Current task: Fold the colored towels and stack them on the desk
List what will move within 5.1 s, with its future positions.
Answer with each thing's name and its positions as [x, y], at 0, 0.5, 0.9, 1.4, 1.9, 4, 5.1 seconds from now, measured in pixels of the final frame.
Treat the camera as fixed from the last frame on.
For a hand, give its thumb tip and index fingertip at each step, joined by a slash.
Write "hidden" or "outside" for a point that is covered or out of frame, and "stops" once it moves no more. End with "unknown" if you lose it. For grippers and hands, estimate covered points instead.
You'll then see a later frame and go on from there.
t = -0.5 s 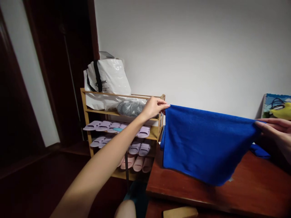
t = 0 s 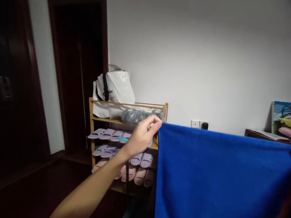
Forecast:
blue towel: [223, 176] [192, 171] [184, 163] [183, 167] [186, 180] [205, 166] [186, 168]
left hand: [162, 123]/[160, 130] [165, 143]/[164, 148] [165, 148]/[166, 147] [177, 156]/[176, 151] [178, 168]/[178, 159] [167, 109]/[164, 113] [177, 150]/[175, 146]

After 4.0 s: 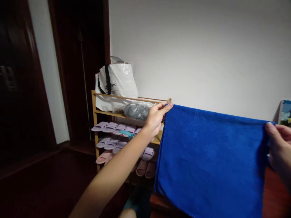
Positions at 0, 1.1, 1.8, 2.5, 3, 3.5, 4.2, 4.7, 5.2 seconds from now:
blue towel: [211, 163] [187, 164] [188, 163] [189, 166] [188, 164] [186, 146] [186, 143] stops
rolled blue towel: [252, 147] [252, 147] [252, 147] [252, 147] [252, 147] [252, 147] [252, 147] [254, 152] [258, 168]
left hand: [175, 104]/[171, 108] [179, 146]/[177, 142] [186, 147]/[183, 143] [183, 192]/[187, 177] [180, 184]/[183, 167] [179, 156]/[180, 147] stops
right hand: [262, 135]/[256, 133] [199, 151]/[199, 147] [190, 148]/[192, 145] [194, 185]/[190, 171] [201, 180]/[199, 166] [202, 152]/[200, 147] [261, 159]/[265, 156] [258, 168]/[263, 163] [273, 195]/[277, 187]

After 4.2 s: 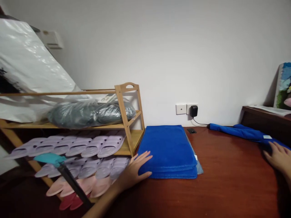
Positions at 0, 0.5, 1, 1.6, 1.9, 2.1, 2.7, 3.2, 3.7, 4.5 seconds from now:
blue towel with white tag: [236, 131] [236, 131] [236, 131] [217, 155] [223, 193] [225, 212] outside [173, 208] [195, 197] outside
rolled blue towel: [255, 134] [254, 142] [269, 175] outside stops
left hand: [149, 173]/[152, 156] [149, 173]/[152, 156] [150, 175]/[152, 158] [146, 177]/[146, 161] [141, 179]/[146, 167] [151, 201]/[157, 195] outside outside [153, 171]/[167, 153] outside
right hand: [261, 148]/[265, 142] [260, 161]/[262, 151] outside [217, 190]/[218, 183] outside outside outside outside/[208, 210] outside outside

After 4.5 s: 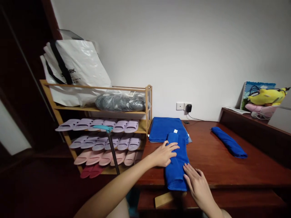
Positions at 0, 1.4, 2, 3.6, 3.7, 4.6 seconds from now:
blue towel with white tag: [176, 161] [172, 167] [173, 168] [187, 160] [187, 161] [181, 170]
left hand: [168, 160]/[174, 159] [167, 169]/[169, 157] [143, 163]/[149, 153] [157, 168]/[165, 161] [157, 168]/[165, 160] [134, 171]/[141, 165]
right hand: [184, 177]/[182, 167] [176, 169]/[174, 155] [186, 169]/[187, 155] [226, 151]/[228, 151] [228, 145]/[229, 142] [208, 167]/[205, 156]

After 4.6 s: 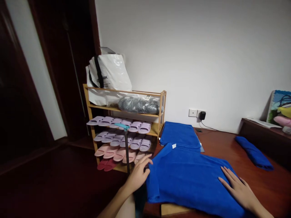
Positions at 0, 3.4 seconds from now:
blue towel with white tag: [191, 180] [202, 180]
left hand: [146, 170]/[153, 166] [150, 161]/[155, 159]
right hand: [223, 184]/[220, 171] [247, 170]/[249, 167]

